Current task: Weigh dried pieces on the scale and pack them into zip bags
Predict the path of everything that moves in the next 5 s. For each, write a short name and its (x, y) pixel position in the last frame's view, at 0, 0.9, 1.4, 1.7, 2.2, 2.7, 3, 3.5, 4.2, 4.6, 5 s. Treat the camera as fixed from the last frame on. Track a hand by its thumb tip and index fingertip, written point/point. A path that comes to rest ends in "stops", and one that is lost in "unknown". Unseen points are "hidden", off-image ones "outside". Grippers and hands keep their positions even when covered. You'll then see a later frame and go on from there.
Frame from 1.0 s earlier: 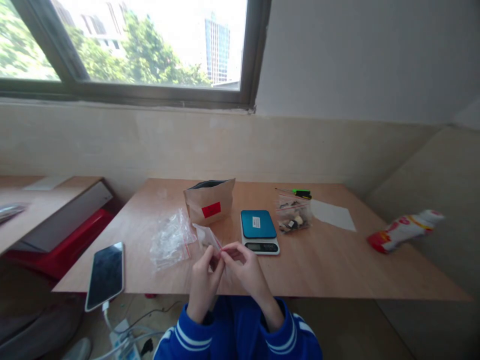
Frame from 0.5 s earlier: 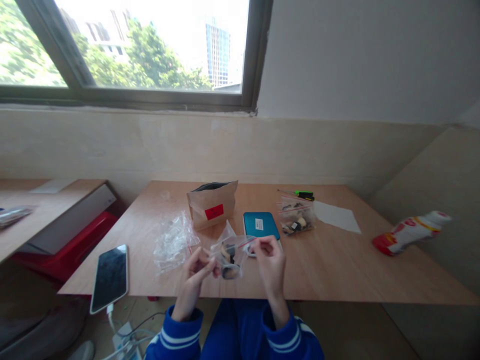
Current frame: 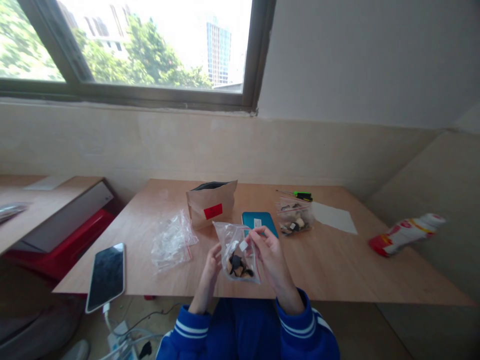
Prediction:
clear zip bag with red seal: (237, 255) (211, 249) (206, 243) (209, 240) (209, 234) (213, 237) (210, 237) (206, 239) (207, 237) (210, 240) (207, 238)
dark dried pieces: hidden (219, 255) (225, 176) hidden hidden hidden hidden hidden hidden hidden hidden
brown dried pieces: hidden hidden hidden hidden hidden (217, 246) (223, 233) (215, 178) hidden hidden hidden
left hand: (212, 256)/(223, 245) (206, 251)/(213, 248) (193, 247)/(205, 246) (195, 246)/(207, 245) (204, 241)/(215, 242) (206, 242)/(213, 236) (201, 242)/(213, 236) (191, 244)/(204, 239) (195, 245)/(208, 240) (198, 248)/(212, 242) (196, 247)/(207, 239)
right hand: (250, 231)/(251, 236) (226, 257)/(226, 242) (227, 182)/(220, 169) (227, 189)/(212, 178) (219, 239)/(212, 233) (218, 252)/(215, 249) (222, 244)/(220, 237) (217, 180)/(215, 176) (222, 224)/(217, 230) (208, 259)/(198, 252) (209, 248)/(209, 247)

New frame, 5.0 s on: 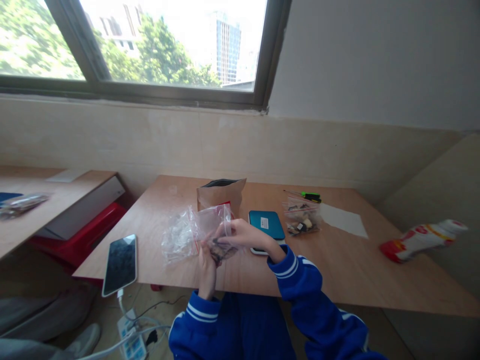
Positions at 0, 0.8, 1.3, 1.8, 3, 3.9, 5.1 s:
clear zip bag with red seal: (215, 233) (213, 233) (214, 239) (212, 235) hidden (198, 233) (186, 229)
thin dark dried piece: hidden hidden (213, 249) (224, 238) hidden hidden hidden
tan dried slice: hidden hidden hidden hidden (212, 249) (223, 222) hidden
right hand: (218, 242)/(218, 242) (232, 189)/(226, 187) (229, 258)/(217, 249) (227, 240)/(224, 238) (209, 259)/(204, 255) (221, 229)/(219, 226) (244, 178)/(238, 172)

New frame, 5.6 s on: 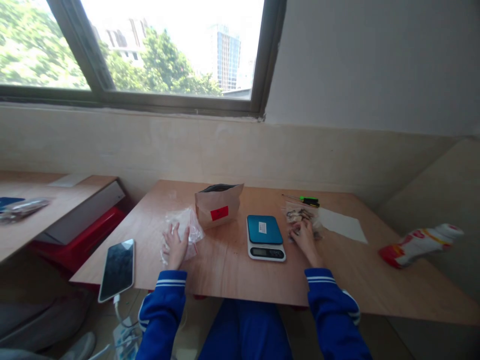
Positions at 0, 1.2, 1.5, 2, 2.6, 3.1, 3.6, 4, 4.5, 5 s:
clear zip bag with red seal: (302, 224) (218, 250) (215, 256) (219, 267) (239, 252) (224, 255) (221, 256) (219, 254) (213, 251) (208, 248)
cream dried slices: hidden hidden hidden hidden hidden (226, 260) (226, 271) (218, 267) (232, 220) hidden
left hand: (186, 229)/(179, 225) (224, 253)/(230, 257) (219, 252)/(226, 262) (224, 253)/(225, 268) (228, 266)/(224, 287) (215, 255)/(230, 247) (209, 252)/(218, 252) (206, 251)/(214, 251) (199, 250)/(210, 250) (192, 249)/(205, 249)
right hand: (293, 230)/(292, 228) (231, 251)/(228, 251) (225, 257)/(225, 255) (221, 259)/(220, 262) (258, 232)/(262, 239) (242, 232)/(248, 229) (233, 273)/(223, 256) (228, 274)/(218, 261) (238, 220)/(235, 214) (221, 192)/(218, 184)

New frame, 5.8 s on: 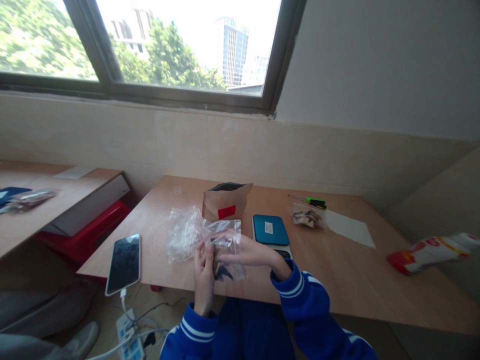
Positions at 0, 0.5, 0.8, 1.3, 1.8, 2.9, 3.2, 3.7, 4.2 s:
clear zip bag with red seal: (224, 250) (225, 250) (222, 247) (217, 246) (216, 245) (214, 244) (210, 241) (214, 240) (218, 239)
small dark-edged dried piece: hidden (220, 254) (239, 232) (228, 185) hidden hidden hidden hidden hidden
tan dried chunk: hidden hidden hidden hidden hidden (225, 242) (240, 184) hidden hidden
left hand: (211, 247)/(208, 240) (213, 249)/(215, 251) (201, 247)/(214, 246) (196, 247)/(208, 244) (197, 248)/(208, 241) (194, 245)/(204, 242) (192, 246)/(205, 241) (200, 247)/(202, 236) (203, 244)/(205, 235)
right hand: (218, 260)/(209, 243) (219, 259)/(217, 251) (238, 236)/(235, 227) (235, 181)/(229, 182) (239, 215)/(235, 220) (230, 247)/(229, 245) (242, 189)/(242, 188) (243, 191)/(230, 187) (227, 244)/(223, 242)

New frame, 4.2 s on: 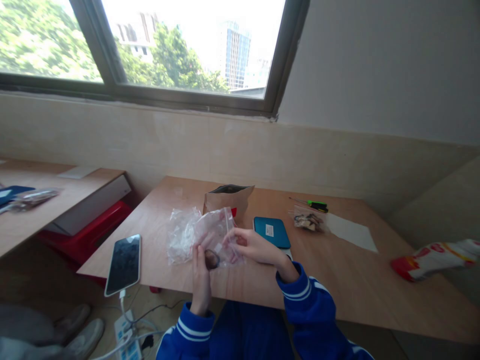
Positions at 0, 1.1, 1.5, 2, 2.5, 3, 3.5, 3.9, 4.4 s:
clear zip bag with red seal: (218, 241) (203, 234) (203, 234) (213, 240) (187, 228) (191, 232) stops
clear zip bag with red seal: (310, 220) (310, 220) (310, 220) (310, 220) (310, 220) (310, 220) (316, 219) (313, 218) (268, 247)
round brown dried slice: (211, 259) (235, 192) hidden hidden hidden hidden hidden hidden hidden
small pale dried slice: hidden (206, 245) (206, 245) (213, 242) (233, 185) hidden hidden hidden hidden
left hand: (203, 246)/(205, 236) (188, 238)/(193, 228) (187, 239)/(191, 228) (195, 241)/(193, 227) (166, 235)/(164, 230) (201, 241)/(195, 229) (195, 233)/(190, 224) (234, 236)/(234, 223) (243, 247)/(240, 251)
right hand: (227, 247)/(223, 244) (238, 194)/(240, 191) (235, 194)/(232, 188) (209, 254)/(208, 249) (236, 186)/(235, 186) (282, 204)/(283, 197) (310, 218)/(312, 210) (314, 214)/(308, 209) (262, 230)/(262, 218)

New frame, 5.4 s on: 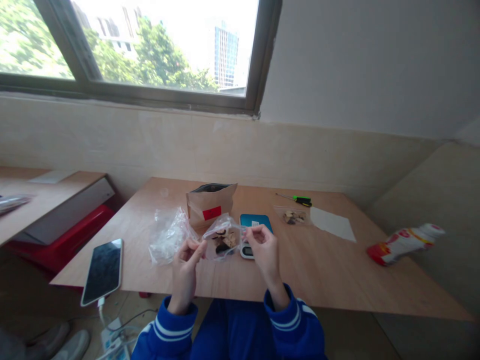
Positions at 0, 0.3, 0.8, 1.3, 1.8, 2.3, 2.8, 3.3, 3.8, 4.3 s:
clear zip bag with red seal: (222, 239) (232, 245) (226, 246) (226, 249) (230, 250) (222, 251) (222, 249) (219, 250) (212, 246) (205, 245)
bunch of tan and cream dried slices: hidden hidden hidden hidden (226, 248) (229, 247) (229, 241) (226, 243) (230, 192) (213, 187)
left hand: (209, 244)/(204, 256) (208, 250)/(212, 247) (217, 254)/(219, 240) (219, 254)/(218, 240) (216, 253)/(225, 246) (213, 250)/(221, 242) (208, 250)/(219, 241) (210, 250)/(219, 242) (200, 250)/(207, 240) (194, 249)/(201, 239)
right hand: (244, 229)/(245, 235) (249, 229)/(251, 234) (243, 240)/(242, 239) (224, 252)/(221, 236) (225, 253)/(229, 237) (227, 260)/(232, 237) (227, 253)/(228, 229) (226, 244)/(221, 228) (240, 192)/(239, 183) (209, 183)/(211, 186)

